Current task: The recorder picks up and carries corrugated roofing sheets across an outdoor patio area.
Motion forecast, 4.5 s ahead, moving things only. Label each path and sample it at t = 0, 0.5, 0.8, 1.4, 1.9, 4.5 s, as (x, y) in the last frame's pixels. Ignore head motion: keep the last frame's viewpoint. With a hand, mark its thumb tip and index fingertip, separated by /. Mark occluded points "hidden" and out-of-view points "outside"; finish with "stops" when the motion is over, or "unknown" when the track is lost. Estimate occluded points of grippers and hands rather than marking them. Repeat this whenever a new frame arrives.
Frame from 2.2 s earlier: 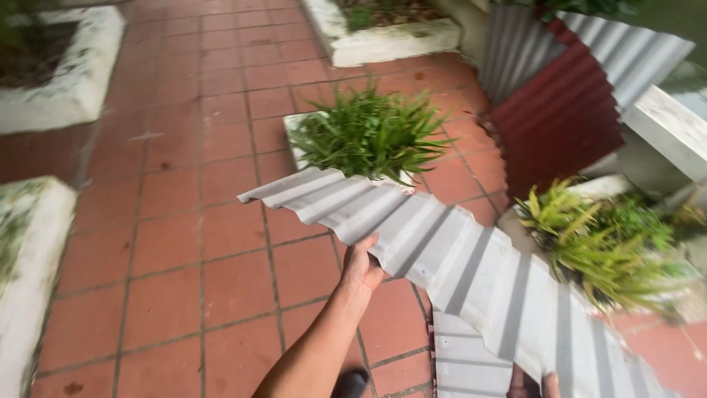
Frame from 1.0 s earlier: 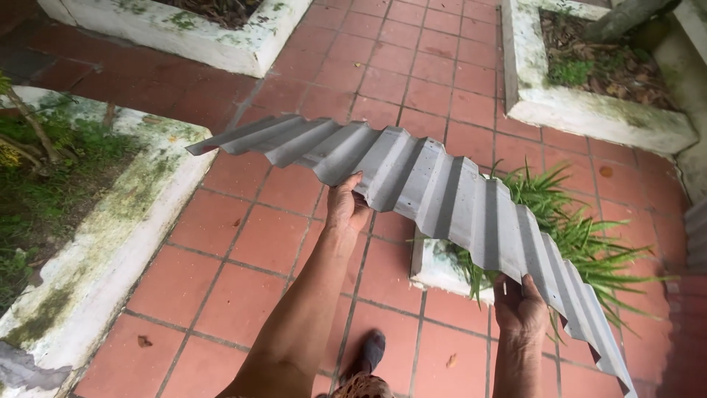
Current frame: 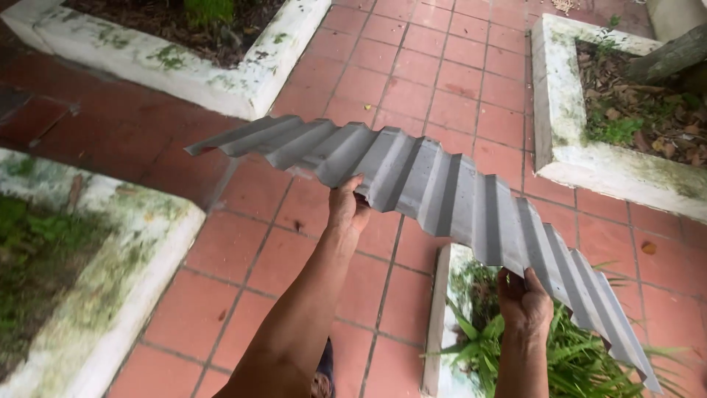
long gray corrugated roofing sheet: (442, 190) (440, 134) (457, 118) (471, 47) (477, 13) outside
left hand: (360, 175)/(355, 165) (373, 113)/(369, 109) (398, 93)/(392, 87) (424, 25)/(419, 21) outside outside
right hand: (533, 270)/(533, 260) (514, 209)/(514, 203) (524, 189)/(525, 186) (540, 116)/(547, 113) (536, 71)/(539, 68) unknown

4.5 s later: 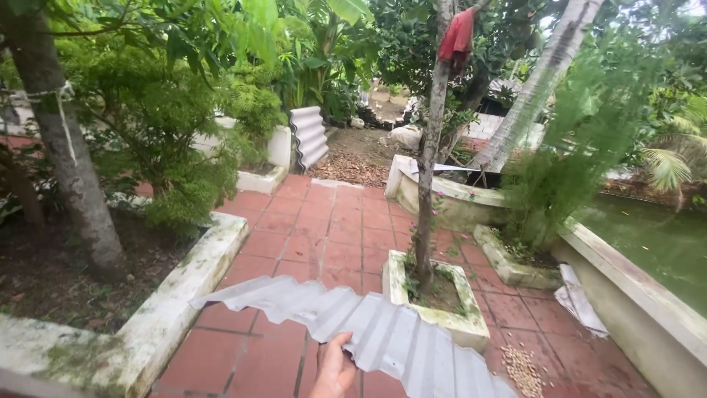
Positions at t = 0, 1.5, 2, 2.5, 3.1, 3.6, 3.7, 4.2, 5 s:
long gray corrugated roofing sheet: (387, 337) (353, 216) (348, 194) (345, 193) (357, 178) (371, 170) (374, 172) (387, 166) (383, 146)
left hand: (347, 334)/(341, 320) (335, 213)/(333, 210) (329, 186)/(327, 185) (324, 171)/(323, 170) (329, 159)/(327, 157) (347, 151)/(347, 150) (350, 151)/(351, 151) (361, 149)/(362, 151) (362, 139)/(364, 141)

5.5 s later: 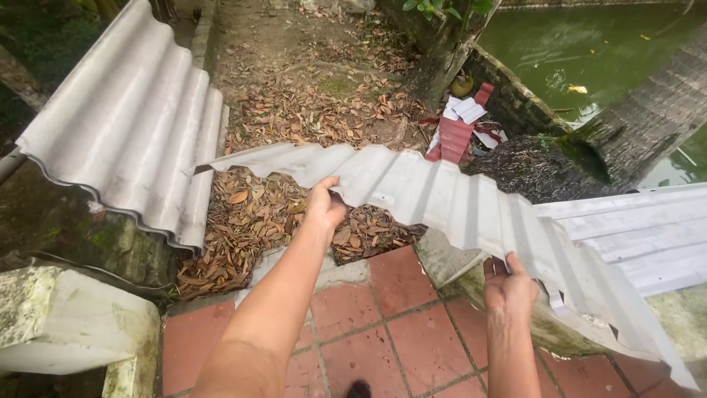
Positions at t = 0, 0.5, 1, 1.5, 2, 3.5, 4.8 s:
long gray corrugated roofing sheet: (447, 201) (427, 168) (415, 154) (431, 155) (437, 158) (421, 120) (444, 121)
left hand: (337, 177)/(340, 172) (332, 145)/(335, 143) (342, 129)/(345, 129) (352, 124)/(355, 125) (365, 126)/(371, 130) (370, 95)/(373, 98) (438, 95)/(442, 97)
right hand: (510, 256)/(519, 249) (483, 211)/(490, 208) (466, 203)/(478, 201) (464, 187)/(477, 189) (464, 187)/(479, 190) (446, 145)/(452, 150) unknown

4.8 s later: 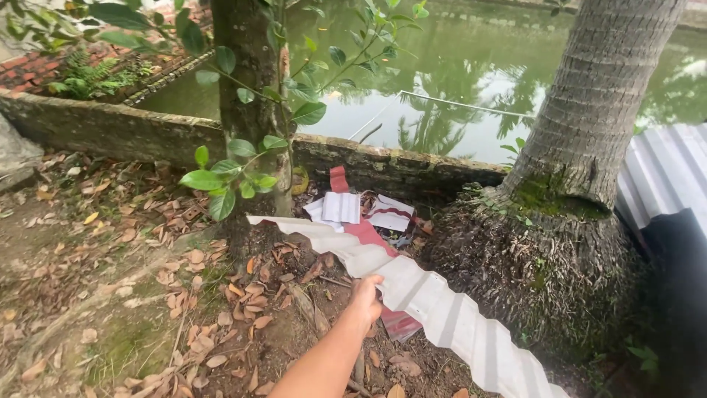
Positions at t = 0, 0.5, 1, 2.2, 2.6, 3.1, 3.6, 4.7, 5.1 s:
long gray corrugated roofing sheet: (420, 296) (421, 279) (417, 274) (366, 273) (368, 274) (368, 274) (368, 274) hidden hidden
left hand: (382, 276)/(383, 268) (391, 254)/(394, 252) (372, 233)/(376, 232) (336, 239)/(336, 241) (322, 257)/(318, 261) (368, 296)/(374, 314) (485, 306)/(503, 336) outside outside

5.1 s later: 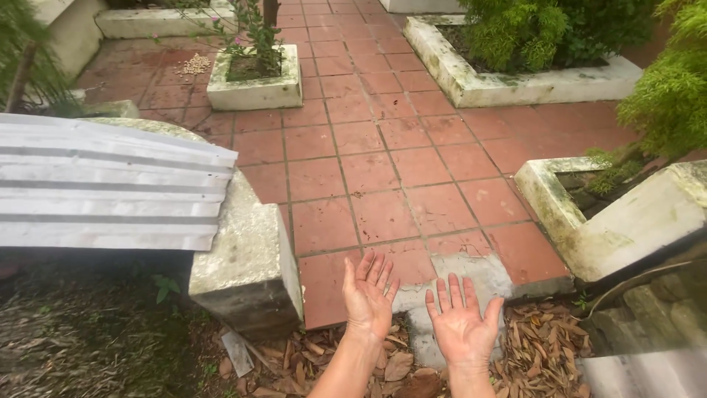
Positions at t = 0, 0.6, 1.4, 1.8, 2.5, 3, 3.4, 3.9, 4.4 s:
left hand: (345, 260)/(374, 250) (382, 218)/(404, 214) (347, 92)/(366, 96) (358, 37)/(376, 42) outside outside outside outside outside
right hand: (503, 295)/(465, 275) (515, 236)/(476, 227) (463, 74)/(434, 77) (473, 38)/(445, 45) outside/(467, 11) outside outside outside outside

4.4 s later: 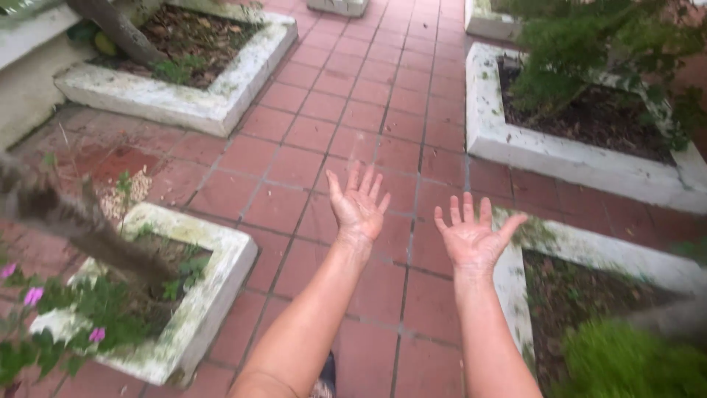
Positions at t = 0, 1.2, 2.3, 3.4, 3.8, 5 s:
left hand: (326, 173)/(359, 162) (376, 52)/(392, 55) outside outside outside outside
right hand: (527, 219)/(484, 199) (506, 74)/(477, 76) (494, 5)/(475, 14) outside outside outside

